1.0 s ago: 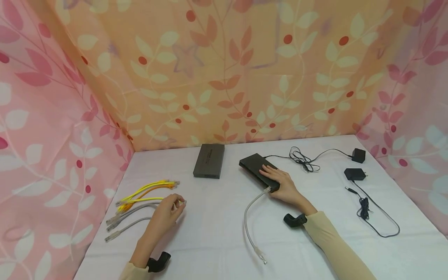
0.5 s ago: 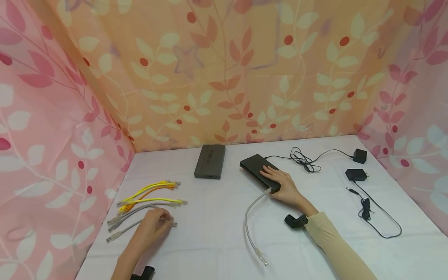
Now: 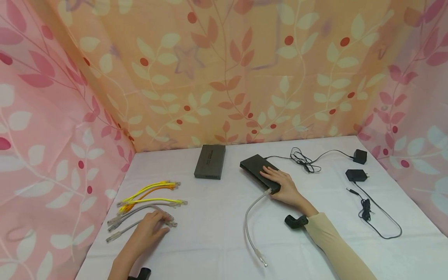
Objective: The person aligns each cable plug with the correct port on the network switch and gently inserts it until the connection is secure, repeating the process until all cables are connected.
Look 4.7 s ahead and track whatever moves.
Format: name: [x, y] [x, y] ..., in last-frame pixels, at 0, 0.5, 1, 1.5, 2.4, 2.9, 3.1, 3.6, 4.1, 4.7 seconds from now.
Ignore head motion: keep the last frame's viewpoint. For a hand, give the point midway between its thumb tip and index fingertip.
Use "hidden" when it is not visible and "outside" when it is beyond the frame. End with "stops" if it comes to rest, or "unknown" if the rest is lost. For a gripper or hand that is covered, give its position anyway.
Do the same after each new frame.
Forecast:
gray ethernet cable: [137, 223] [133, 230] [115, 262] [190, 214] [154, 242] [169, 233] [171, 234] [181, 227] [194, 219] [202, 212]
left hand: [168, 227] [169, 228] [173, 223] [187, 219] [204, 216] [212, 217] [214, 218] [223, 214] [234, 209] [242, 202]

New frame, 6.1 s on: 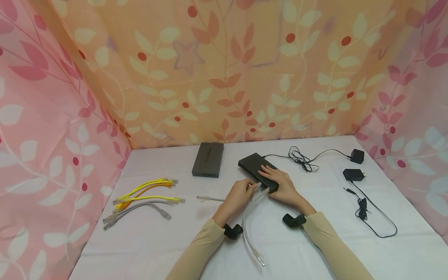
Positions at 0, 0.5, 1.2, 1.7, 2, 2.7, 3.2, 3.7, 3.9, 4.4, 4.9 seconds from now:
gray ethernet cable: [221, 200] [222, 200] [223, 198] [223, 198] [223, 199] [220, 200] [234, 201] stops
left hand: [256, 188] [258, 185] [259, 183] [260, 183] [260, 183] [255, 186] [241, 188] [227, 192] [224, 193] [214, 194] [198, 201]

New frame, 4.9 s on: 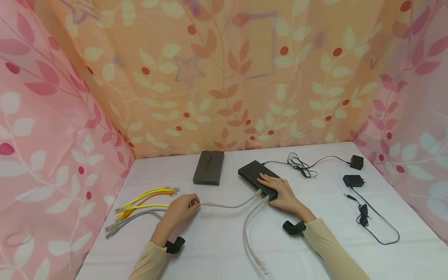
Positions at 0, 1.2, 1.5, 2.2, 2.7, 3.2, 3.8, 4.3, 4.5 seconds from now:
gray ethernet cable: [140, 215] [135, 217] [135, 217] [144, 222] [139, 230] [159, 206] [175, 203] [181, 200] [180, 198]
left hand: [198, 207] [166, 227] [166, 226] [177, 220] [188, 211] [199, 201] [213, 198] [214, 190] [214, 187]

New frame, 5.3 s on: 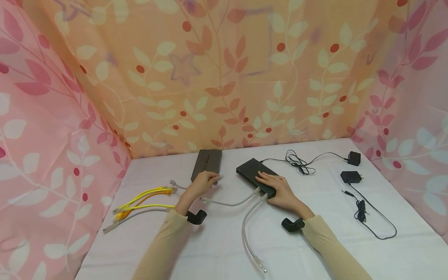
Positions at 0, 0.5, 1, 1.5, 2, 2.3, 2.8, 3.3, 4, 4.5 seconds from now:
gray ethernet cable: [186, 188] [200, 190] [209, 193] [215, 194] [215, 194] [216, 194] [216, 194] [217, 194] [218, 192] [225, 199]
left hand: [218, 179] [232, 182] [243, 186] [248, 187] [249, 188] [250, 184] [249, 181] [249, 182] [250, 184] [243, 186]

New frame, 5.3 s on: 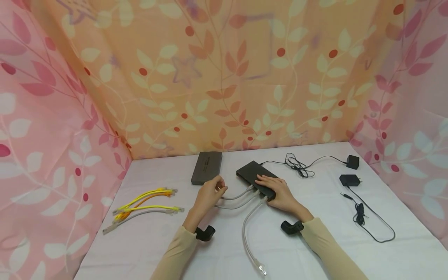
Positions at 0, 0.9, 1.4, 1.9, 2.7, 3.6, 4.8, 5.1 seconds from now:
gray ethernet cable: [141, 212] [141, 212] [141, 212] [141, 212] [140, 214] [128, 241] [152, 221] [159, 214]
left hand: [225, 189] [203, 196] [188, 201] [176, 211] [169, 215] [172, 208] [200, 194] [206, 194]

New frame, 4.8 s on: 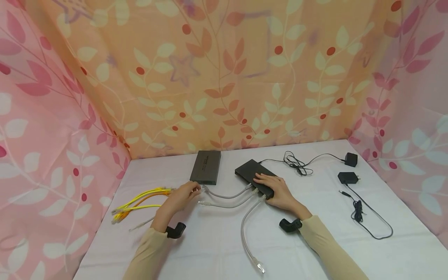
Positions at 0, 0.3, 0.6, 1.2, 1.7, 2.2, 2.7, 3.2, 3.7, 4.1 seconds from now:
gray ethernet cable: [151, 220] [158, 213] [165, 209] [181, 205] [193, 203] [197, 205] [203, 203] [206, 203] stops
left hand: [199, 193] [205, 193] [213, 191] [227, 188] [233, 188] [238, 185] [241, 183] [242, 182] stops

